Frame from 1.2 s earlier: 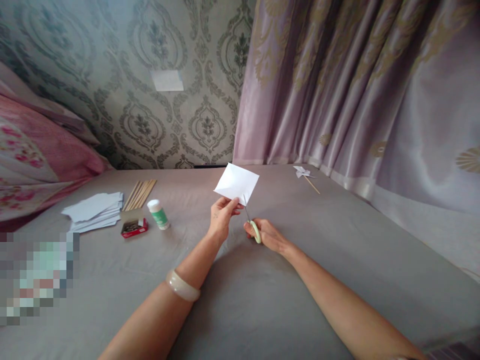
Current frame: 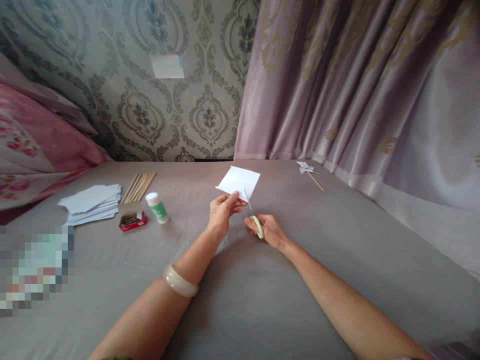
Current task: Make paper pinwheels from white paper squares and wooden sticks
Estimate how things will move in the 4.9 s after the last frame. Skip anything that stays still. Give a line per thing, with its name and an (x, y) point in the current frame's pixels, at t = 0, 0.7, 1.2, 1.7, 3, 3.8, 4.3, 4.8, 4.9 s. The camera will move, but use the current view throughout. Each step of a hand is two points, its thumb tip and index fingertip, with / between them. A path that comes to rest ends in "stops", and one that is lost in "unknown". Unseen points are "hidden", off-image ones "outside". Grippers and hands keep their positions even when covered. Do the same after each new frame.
white paper square: (239, 183) (239, 182) (240, 180) (246, 182) (249, 185) (253, 186) (247, 184) (240, 182) (240, 182)

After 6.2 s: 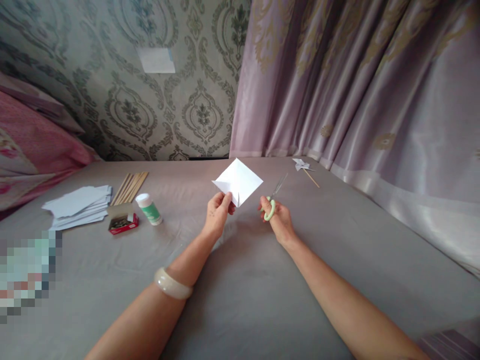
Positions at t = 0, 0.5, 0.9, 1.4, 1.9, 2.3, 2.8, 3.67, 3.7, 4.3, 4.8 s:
white paper square: (239, 181) (250, 194) (249, 195) (253, 187) (234, 177) (228, 177) (231, 179) (233, 178) (233, 178) (231, 176) (235, 184)
green-handled scissors: (272, 198) (277, 197) (271, 200) (275, 200) (263, 203) (250, 218) stops
left hand: (233, 192)/(232, 204) (241, 198)/(238, 209) (236, 194)/(235, 199) (252, 203)/(249, 201) (241, 197)/(236, 195) (237, 194)/(231, 192) (240, 195)/(235, 192) (241, 195)/(236, 196) (240, 195)/(236, 197) (240, 194)/(237, 200) (243, 197)/(239, 203)
right hand: (262, 198)/(260, 210) (264, 201)/(272, 209) (259, 205)/(269, 212) (262, 202)/(268, 210) (252, 205)/(256, 219) (239, 223)/(251, 233) stops

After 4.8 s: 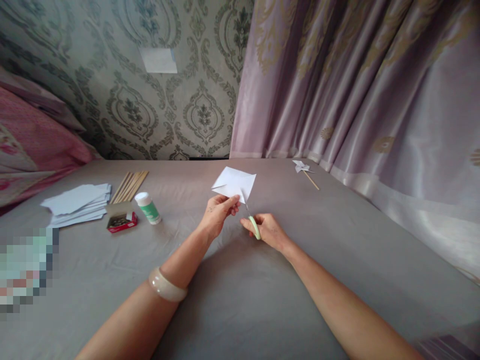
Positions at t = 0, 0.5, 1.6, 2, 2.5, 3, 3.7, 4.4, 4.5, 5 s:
white paper square: (235, 184) (237, 186) (238, 183) (239, 198) (241, 215) (241, 220) stops
green-handled scissors: (251, 216) (252, 215) (251, 215) (255, 224) (284, 248) (313, 228) (310, 218) (261, 221) (259, 219) (305, 221)
left hand: (242, 198)/(239, 204) (244, 199)/(240, 205) (244, 199)/(240, 205) (230, 192)/(233, 200) (236, 212)/(233, 212) (233, 217)/(229, 216) (229, 209)/(225, 213) (263, 218)/(264, 220) (262, 216)/(262, 221) (238, 208)/(237, 212)
right hand: (239, 222)/(251, 233) (241, 221)/(250, 232) (241, 221)/(250, 233) (248, 230)/(262, 242) (281, 264)/(305, 261) (310, 242)/(328, 245) (304, 227)/(317, 233) (265, 234)/(262, 227) (266, 232)/(262, 222) (308, 232)/(311, 231)

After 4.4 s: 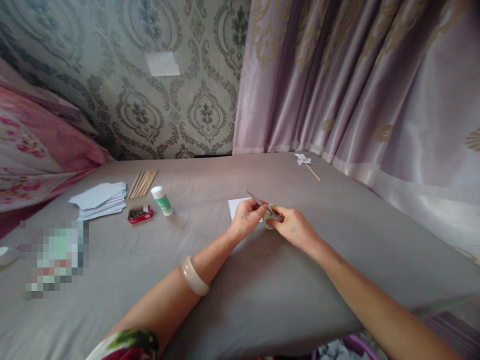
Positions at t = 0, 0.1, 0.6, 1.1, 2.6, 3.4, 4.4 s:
green-handled scissors: (264, 208) (262, 206) (306, 209) (319, 217) stops
green and white glue stick: (162, 201) (162, 201) (162, 201) (161, 203) (196, 206) (201, 207) (259, 185)
left hand: (266, 206)/(267, 208) (265, 204)/(265, 209) (243, 197)/(242, 201) (167, 205)/(164, 204) (204, 209)/(197, 206) (209, 207)/(203, 209) (243, 226)/(245, 225)
right hand: (269, 220)/(265, 215) (269, 219)/(265, 210) (309, 219)/(312, 218) (324, 224)/(328, 231) (275, 215)/(271, 218) (204, 223)/(209, 206) (259, 183)/(259, 179)

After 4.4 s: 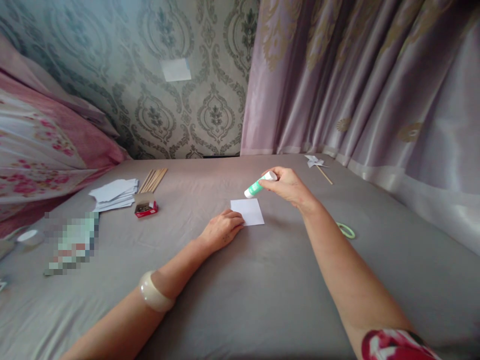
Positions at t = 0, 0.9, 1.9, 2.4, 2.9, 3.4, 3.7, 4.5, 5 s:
green and white glue stick: (259, 185) (245, 198) (245, 200) (249, 195) (245, 197) stops
left hand: (243, 226)/(245, 226) (240, 226)/(243, 230) (239, 225)/(244, 227) (240, 223)/(245, 222) (248, 230)/(249, 220) (248, 232)/(248, 221) (248, 232)/(248, 221) (248, 231)/(255, 220) (248, 231)/(254, 221)
right hand: (260, 183)/(261, 179) (244, 196)/(243, 187) (243, 201)/(245, 197) (248, 197)/(250, 191) (244, 205)/(244, 197) stops

